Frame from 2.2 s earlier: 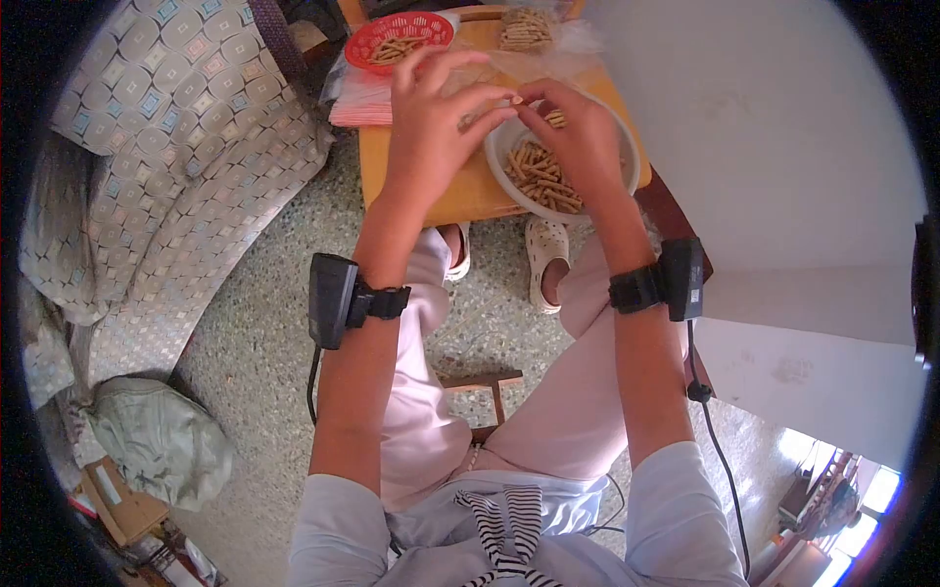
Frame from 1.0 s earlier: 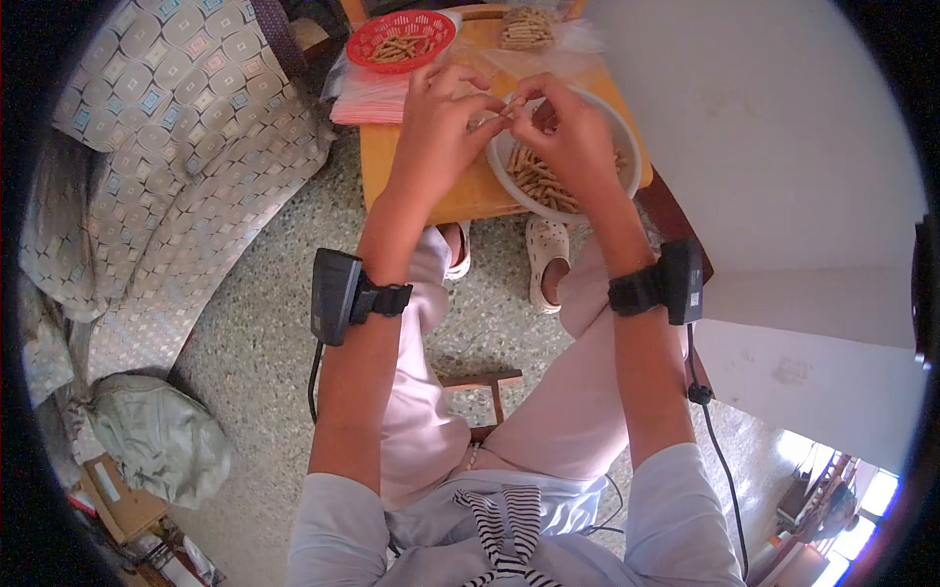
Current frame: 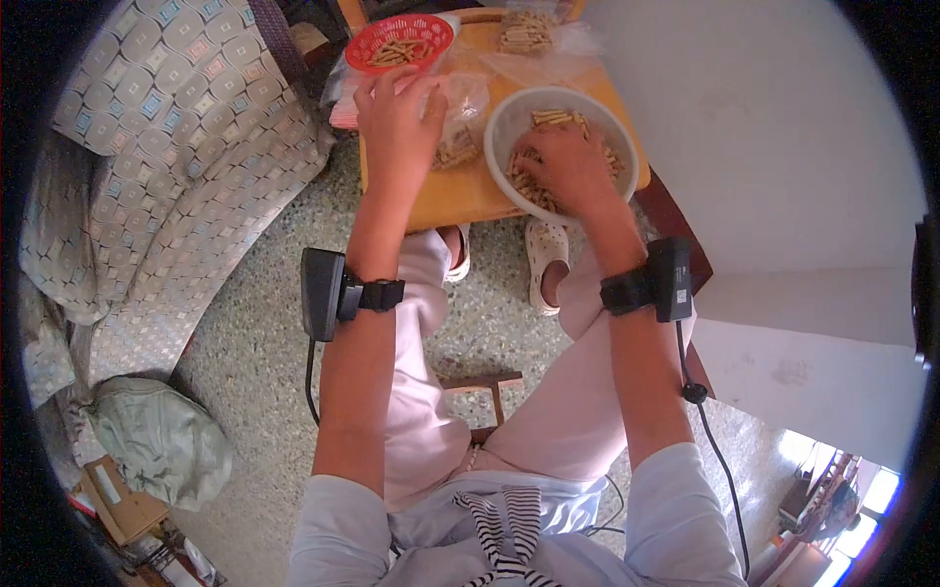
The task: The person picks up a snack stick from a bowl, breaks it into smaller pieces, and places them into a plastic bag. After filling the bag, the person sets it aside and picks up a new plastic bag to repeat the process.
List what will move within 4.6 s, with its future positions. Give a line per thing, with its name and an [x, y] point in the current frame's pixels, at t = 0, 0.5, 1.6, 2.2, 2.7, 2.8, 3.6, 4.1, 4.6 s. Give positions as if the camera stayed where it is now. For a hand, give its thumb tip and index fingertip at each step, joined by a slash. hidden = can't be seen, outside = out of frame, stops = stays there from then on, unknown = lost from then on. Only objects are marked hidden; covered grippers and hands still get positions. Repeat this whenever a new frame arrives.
tan snack stick: hidden hidden hidden hidden hidden hidden hidden [524, 104] [481, 80]
left hand: [439, 99]/[436, 82] [460, 93]/[458, 75] [492, 112]/[478, 96] [490, 110]/[482, 95] [483, 100]/[474, 85] [478, 97]/[472, 80] [466, 89]/[450, 80] [501, 116]/[499, 90] [481, 108]/[476, 87]
right hand: [525, 170]/[524, 156] [517, 169]/[521, 143] [522, 108]/[527, 92] [520, 109]/[530, 96] [515, 106]/[523, 90] [513, 113]/[520, 96] [540, 154]/[536, 146] [526, 112]/[533, 101] [510, 119]/[515, 102]

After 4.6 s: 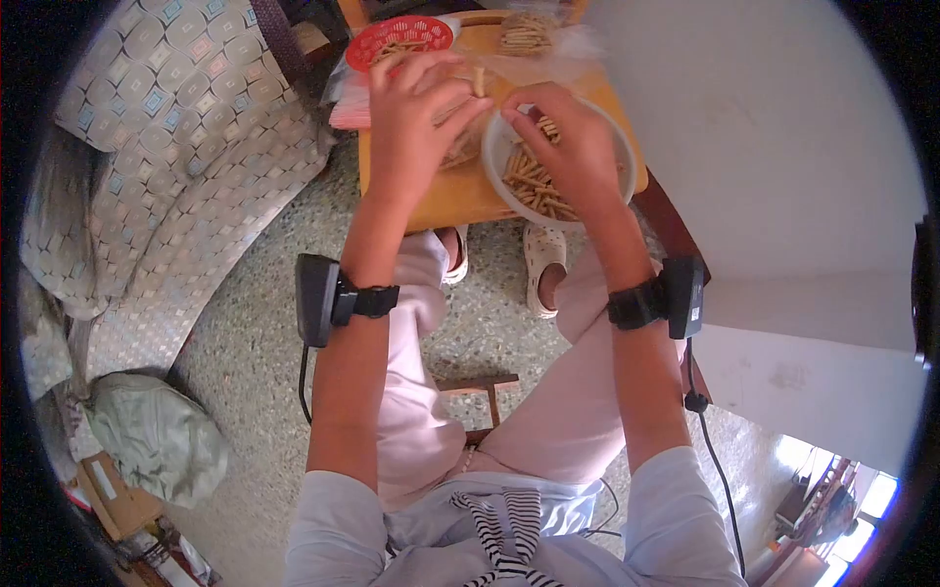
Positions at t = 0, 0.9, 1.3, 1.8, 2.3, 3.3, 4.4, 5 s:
tan snack stick: hidden hidden [528, 93] [507, 95] [504, 101] hidden hidden hidden
left hand: [478, 109]/[473, 88] [446, 107]/[436, 95] [483, 108]/[478, 83] [485, 104]/[480, 89] [498, 114]/[487, 101] [458, 91]/[444, 86] [485, 109]/[485, 88] [443, 103]/[440, 87]
right hand: [507, 121]/[512, 104] [530, 134]/[532, 135] [521, 100]/[523, 89] [528, 102]/[520, 89] [530, 105]/[520, 95] [524, 172]/[519, 161] [518, 110]/[528, 92] [518, 176]/[520, 145]

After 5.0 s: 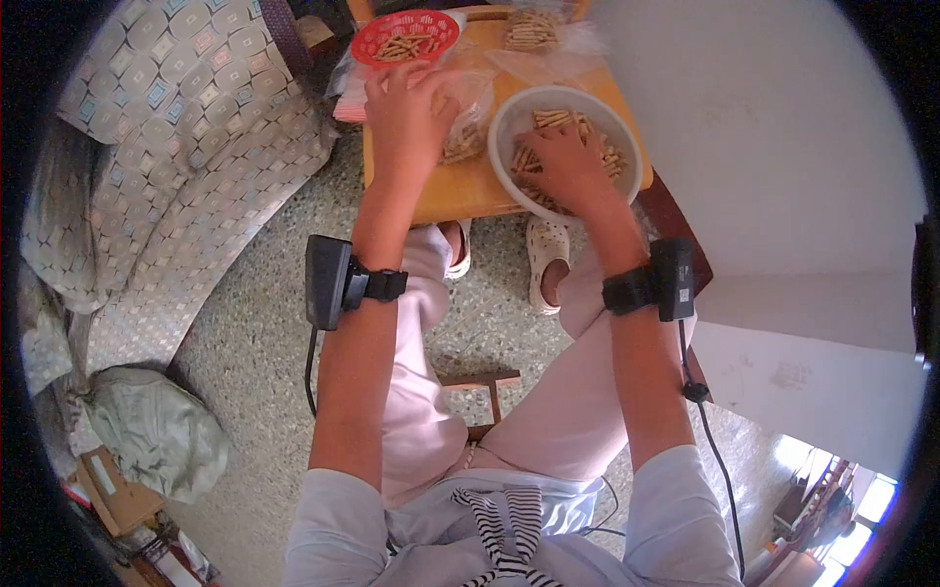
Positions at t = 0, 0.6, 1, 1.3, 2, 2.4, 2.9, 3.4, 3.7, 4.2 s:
left hand: [449, 97]/[447, 81] [501, 108]/[493, 87] [502, 110]/[492, 98] [496, 105]/[486, 88] [494, 107]/[491, 88] [490, 98]/[486, 81] [463, 97]/[456, 89] [494, 100]/[481, 83] [502, 114]/[500, 89] [491, 101]/[490, 87]
right hand: [524, 171]/[526, 140] [511, 123]/[524, 86] [518, 109]/[524, 91] [524, 106]/[528, 94] [517, 109]/[523, 95] [527, 103]/[535, 90] [538, 167]/[533, 148] [531, 119]/[530, 115] [515, 105]/[521, 89] [514, 112]/[526, 94]

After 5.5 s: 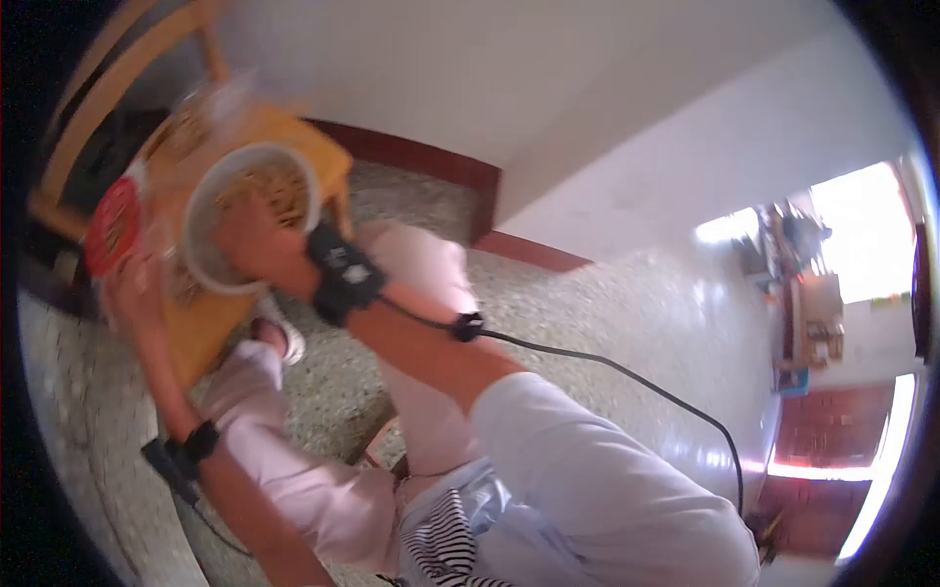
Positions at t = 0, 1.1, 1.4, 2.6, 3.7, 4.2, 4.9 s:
left hand: [147, 262]/[141, 252] [155, 274]/[150, 250] [154, 265]/[147, 248] [136, 276]/[127, 272] [350, 496]/[331, 473] [332, 471]/[305, 448] [196, 279]/[194, 260]
right hand: [235, 245]/[232, 232] [223, 236]/[220, 221] [240, 223]/[237, 207] [216, 253]/[209, 234] [399, 451]/[372, 429] [370, 409]/[336, 385] [252, 208]/[235, 182]

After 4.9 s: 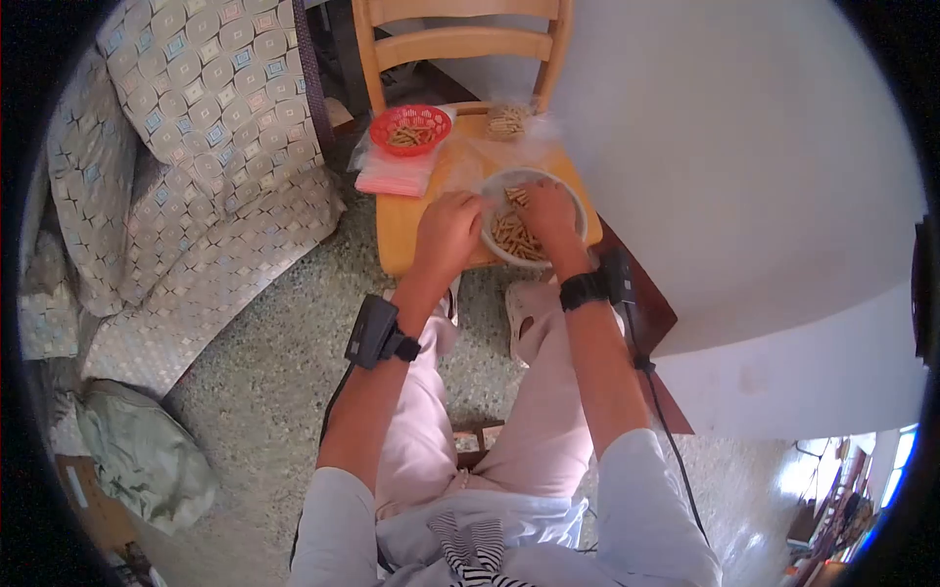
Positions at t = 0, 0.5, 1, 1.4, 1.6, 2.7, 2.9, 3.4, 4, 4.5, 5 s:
tan snack stick: hidden hidden [517, 170] [478, 159] [482, 160] hidden hidden hidden hidden hidden hidden
tan snack stick: hidden hidden hidden hidden hidden [510, 177] [507, 171] [488, 171] [453, 172] hidden hidden
left hand: [480, 218]/[488, 208] [503, 193]/[505, 182] [486, 184]/[483, 162] [474, 166]/[469, 155] [476, 163]/[475, 153] [454, 163]/[449, 143] [466, 164]/[460, 144] [479, 182]/[483, 164] [465, 169]/[465, 159] [471, 171]/[467, 159] [479, 175]/[476, 168]
right hand: [522, 213]/[521, 188] [528, 195]/[530, 189] [512, 178]/[515, 172] [493, 165]/[499, 156] [495, 172]/[500, 163] [505, 181]/[509, 173] [504, 179]/[510, 170] [489, 181]/[493, 170] [510, 224]/[512, 205] [514, 225]/[507, 215] [506, 227]/[509, 211]

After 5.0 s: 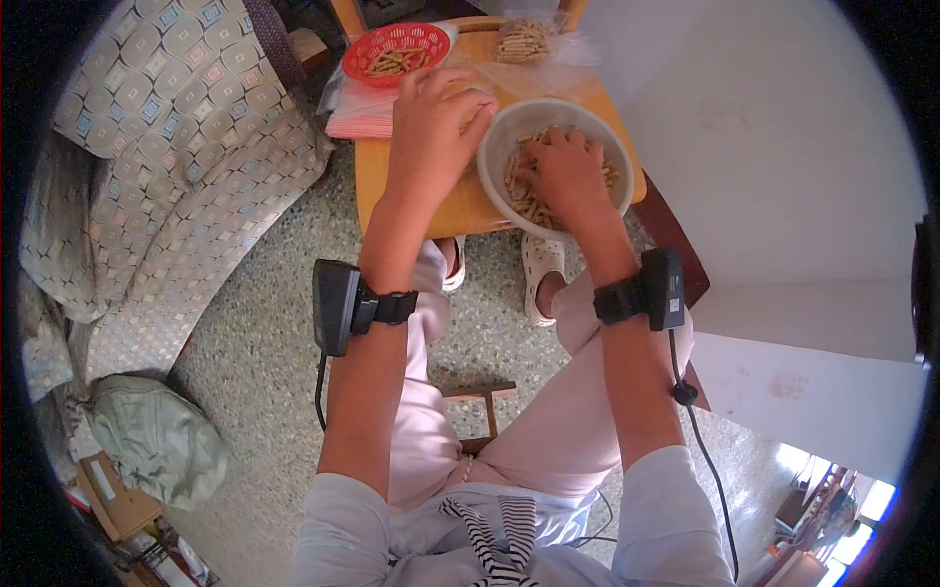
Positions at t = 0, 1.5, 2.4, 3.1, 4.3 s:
left hand: [489, 112]/[485, 101] [413, 99]/[425, 88] [505, 322]/[509, 315] [471, 321]/[474, 315] [426, 357]/[427, 347]
right hand: [526, 176]/[530, 154] [516, 169]/[519, 164] [561, 233]/[567, 217] [483, 174]/[489, 151] [473, 181]/[478, 161]

